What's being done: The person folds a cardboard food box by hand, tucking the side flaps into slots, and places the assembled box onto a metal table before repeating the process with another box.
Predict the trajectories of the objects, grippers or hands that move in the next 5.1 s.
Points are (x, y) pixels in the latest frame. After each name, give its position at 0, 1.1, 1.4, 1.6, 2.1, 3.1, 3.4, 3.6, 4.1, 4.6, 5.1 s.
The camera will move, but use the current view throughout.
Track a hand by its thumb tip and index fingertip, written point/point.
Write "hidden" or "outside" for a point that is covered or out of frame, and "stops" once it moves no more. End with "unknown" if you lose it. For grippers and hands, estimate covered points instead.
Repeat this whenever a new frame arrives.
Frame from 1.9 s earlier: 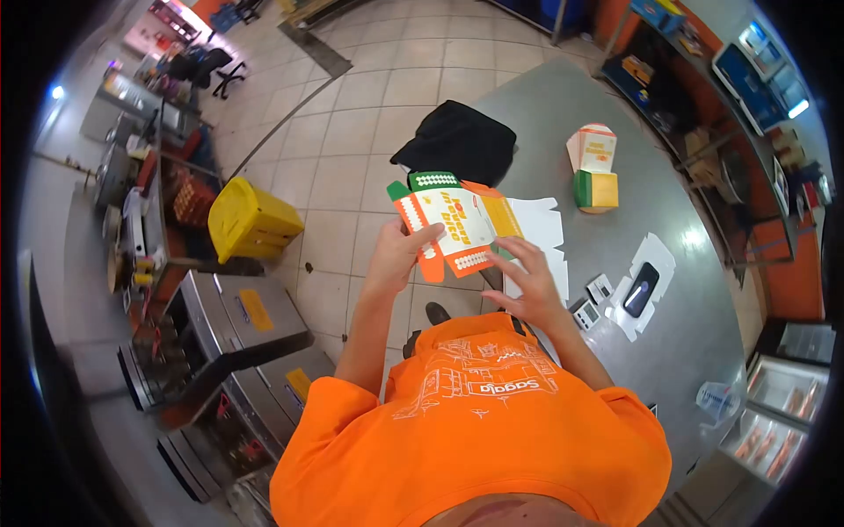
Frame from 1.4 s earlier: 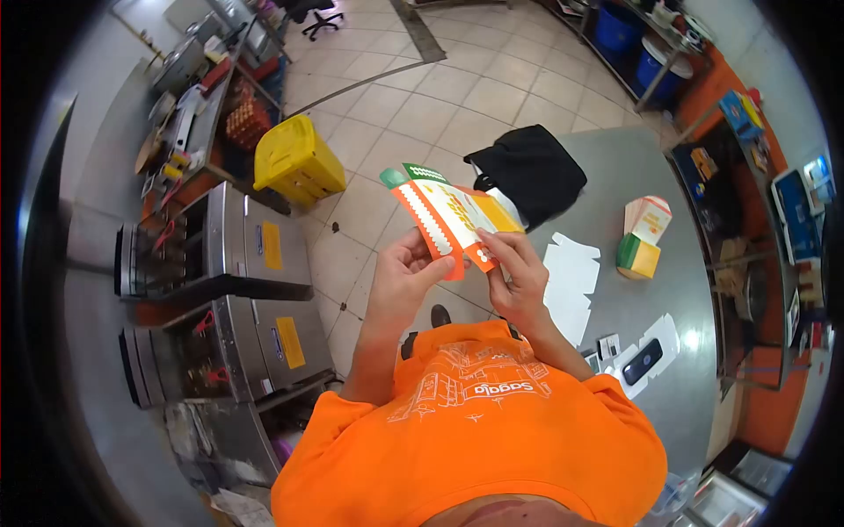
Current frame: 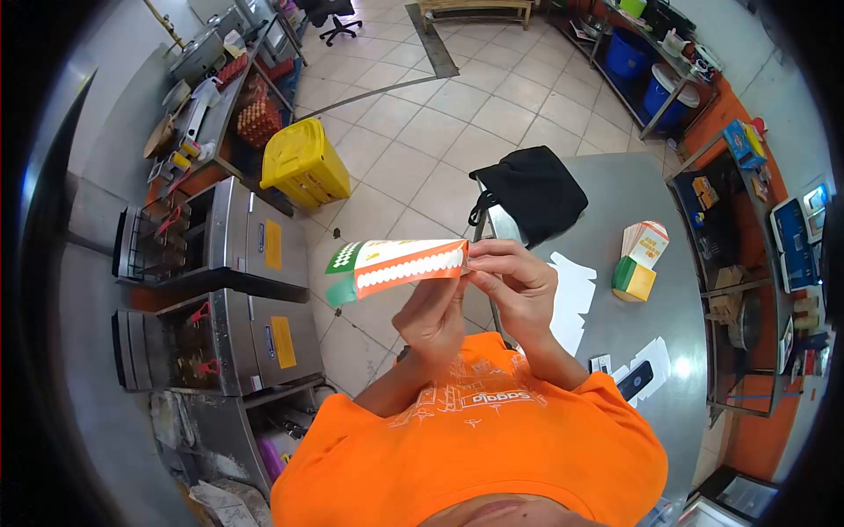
printed cardboard food box: (402, 274) (455, 258) (465, 256) (476, 230) (450, 245) (426, 307) (433, 287) (440, 256) (501, 227) (557, 294) (545, 321)
left hand: (459, 278)/(458, 261) (488, 283)/(488, 272) (491, 275)/(490, 269) (475, 252)/(471, 247) (472, 248)/(477, 245) (399, 281)/(428, 260) (436, 274)/(449, 251) (473, 272)/(462, 246) (515, 296)/(516, 285) (531, 340)/(532, 338) (542, 350)/(536, 350)
right hand: (472, 279)/(471, 265) (508, 252)/(506, 242) (518, 253)/(513, 246) (499, 289)/(500, 261) (506, 278)/(505, 258) (490, 282)/(485, 274) (498, 275)/(494, 264) (487, 277)/(483, 245) (532, 260)/(526, 257) (549, 327)/(549, 326) (546, 354)/(543, 354)

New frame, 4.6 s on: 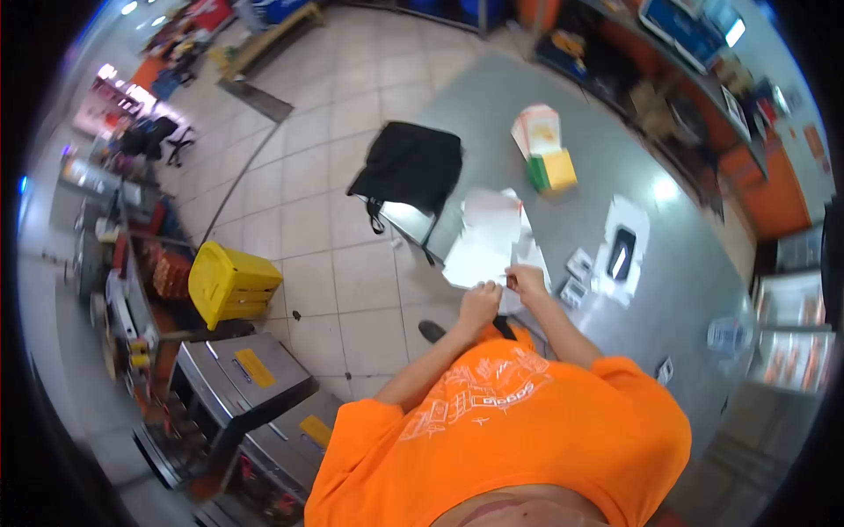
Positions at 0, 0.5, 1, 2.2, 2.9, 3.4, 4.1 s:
printed cardboard food box: (488, 240) (497, 269) (486, 270) (507, 281) (527, 288) (519, 290) (522, 304)
left hand: (495, 297)/(494, 295) (513, 296)/(508, 299) (523, 288)/(520, 283) (533, 285)/(529, 275) (531, 285)/(522, 273) (534, 297)/(526, 286) (543, 307)/(540, 299)
right hand: (505, 271)/(505, 269) (520, 294)/(519, 296) (527, 278)/(523, 279) (543, 295)/(538, 284) (550, 297)/(550, 284) (555, 290)/(555, 283) (556, 307)/(552, 300)

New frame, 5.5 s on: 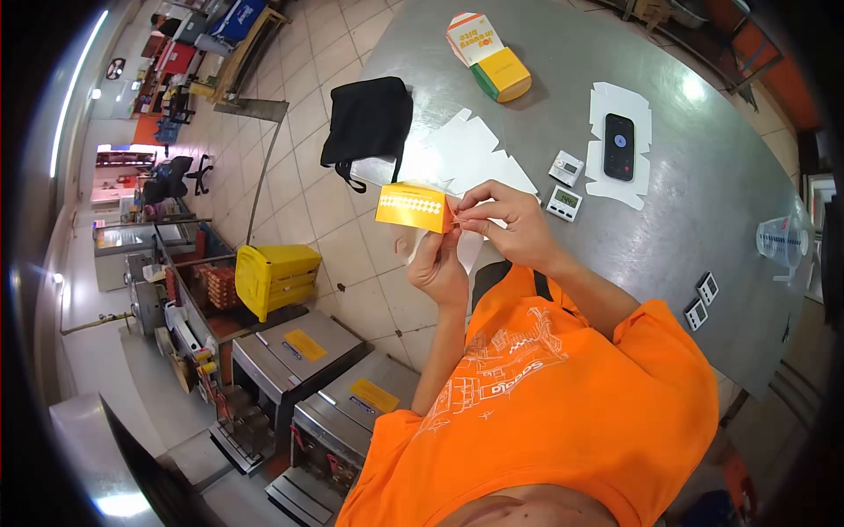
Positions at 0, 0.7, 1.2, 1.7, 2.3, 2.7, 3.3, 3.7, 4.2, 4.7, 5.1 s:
printed cardboard food box: (419, 217) (413, 225) (435, 214) (458, 223) (451, 228) (435, 232) (431, 227) (400, 199) (400, 203) (476, 198) (460, 228)
left hand: (456, 228)/(448, 218) (458, 231)/(447, 213) (490, 221)/(472, 198) (482, 214)/(480, 210) (477, 217)/(470, 207) (454, 217)/(448, 206) (455, 216)/(448, 200) (413, 211)/(418, 199) (441, 212)/(417, 188) (505, 234)/(501, 228) (499, 237)/(504, 238)
right hand: (469, 228)/(460, 219) (460, 223)/(451, 213) (487, 199)/(479, 187) (502, 194)/(497, 192) (488, 211)/(481, 207) (474, 218)/(462, 205) (470, 211)/(462, 203) (463, 245)/(449, 188) (472, 216)/(471, 198) (514, 214)/(512, 216) (511, 229)/(513, 229)

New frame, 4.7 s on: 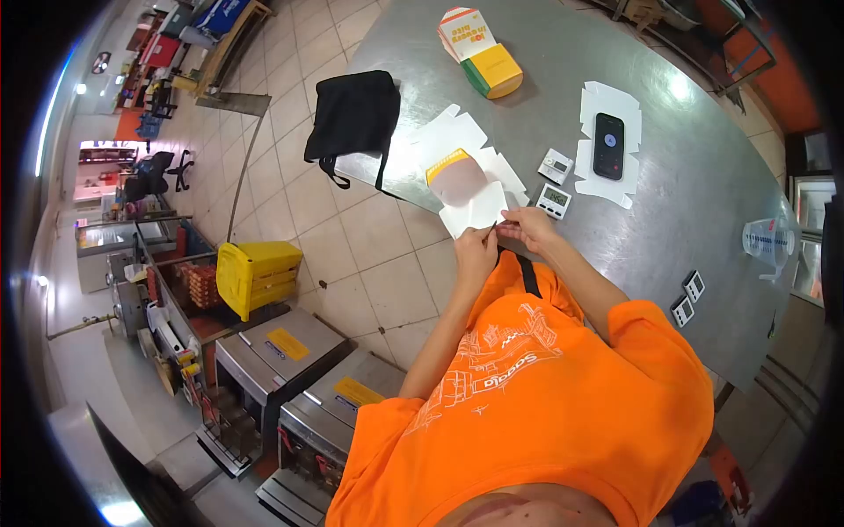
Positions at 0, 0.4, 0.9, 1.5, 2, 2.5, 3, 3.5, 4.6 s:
printed cardboard food box: (466, 195) (449, 225) (439, 208) (423, 243) (421, 248) (426, 247) (431, 249) (414, 238) (494, 250)
left hand: (495, 232)/(491, 226) (489, 235)/(493, 236) (473, 233)/(481, 235) (472, 232)/(480, 229) (471, 233)/(478, 231) (466, 236)/(473, 231) (468, 240)/(472, 233) (435, 232)/(438, 224) (427, 191)/(444, 199)
right hand: (503, 211)/(501, 213) (501, 227)/(503, 227) (491, 211)/(491, 214) (490, 225)/(487, 221) (487, 226)/(485, 222) (483, 237)/(479, 232) (482, 237)/(478, 232) (472, 254)/(450, 220) (472, 177)/(475, 200)

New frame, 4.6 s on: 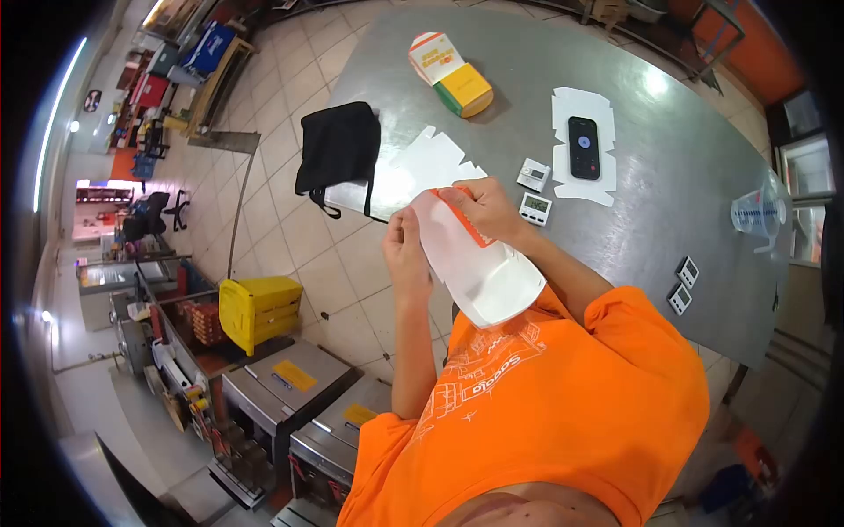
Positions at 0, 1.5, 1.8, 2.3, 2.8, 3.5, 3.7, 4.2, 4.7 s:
printed cardboard food box: (472, 257) (446, 80) (445, 59) (444, 67) (442, 63) (444, 65) (448, 72) stops
printed cardboard food box: (443, 169) (443, 169) (443, 169) (443, 169) (443, 169) (443, 169) (443, 169) (454, 191) (412, 185)
left hand: (404, 209)/(422, 215) (440, 82)/(438, 74) (434, 60)/(434, 59) (438, 70)/(426, 69) (432, 68)/(423, 64) (443, 59)/(435, 41) (402, 104)/(387, 96) (381, 292)/(375, 286) (328, 219)/(365, 206)
right hand: (443, 191)/(450, 212) (465, 76)/(465, 82) (464, 48)/(471, 44) (449, 85)/(471, 58) (438, 87)/(444, 60) (438, 87)/(445, 61) (435, 83)/(444, 55) (481, 187)/(488, 179) (464, 199)/(437, 193)

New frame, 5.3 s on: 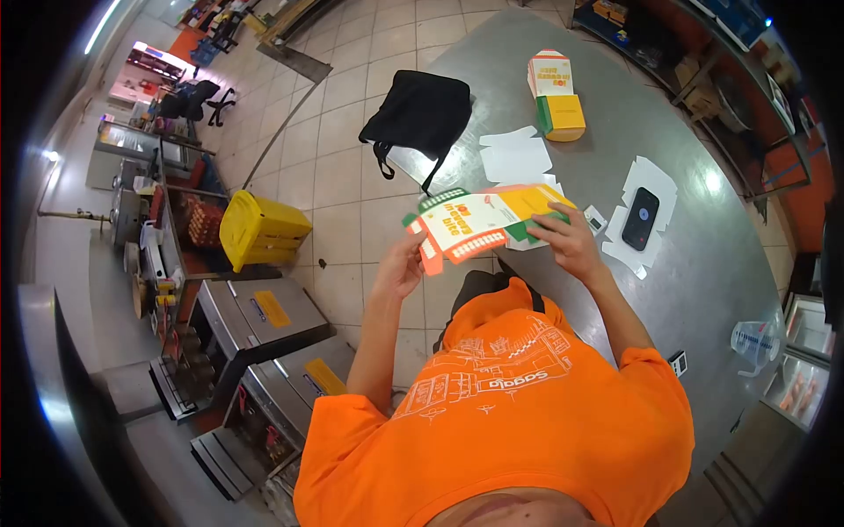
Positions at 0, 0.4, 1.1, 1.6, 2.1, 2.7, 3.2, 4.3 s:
printed cardboard food box: (488, 220) (429, 228) (361, 327) (300, 401) (282, 462) (282, 488) (304, 461) (288, 469)
left hand: (417, 230)/(427, 229) (414, 241)/(418, 233) (387, 316)/(371, 309) (316, 378)/(299, 377) (276, 459)/(265, 462) (284, 496)/(270, 491) (311, 460)/(288, 462) (287, 471)/(285, 464)
right hand: (549, 241)/(533, 224) (478, 255)/(471, 244) (395, 297)/(384, 294) (322, 371)/(311, 371) (283, 448)/(274, 447) (286, 484)/(269, 487) (281, 447)/(281, 439) (298, 461)/(286, 460)

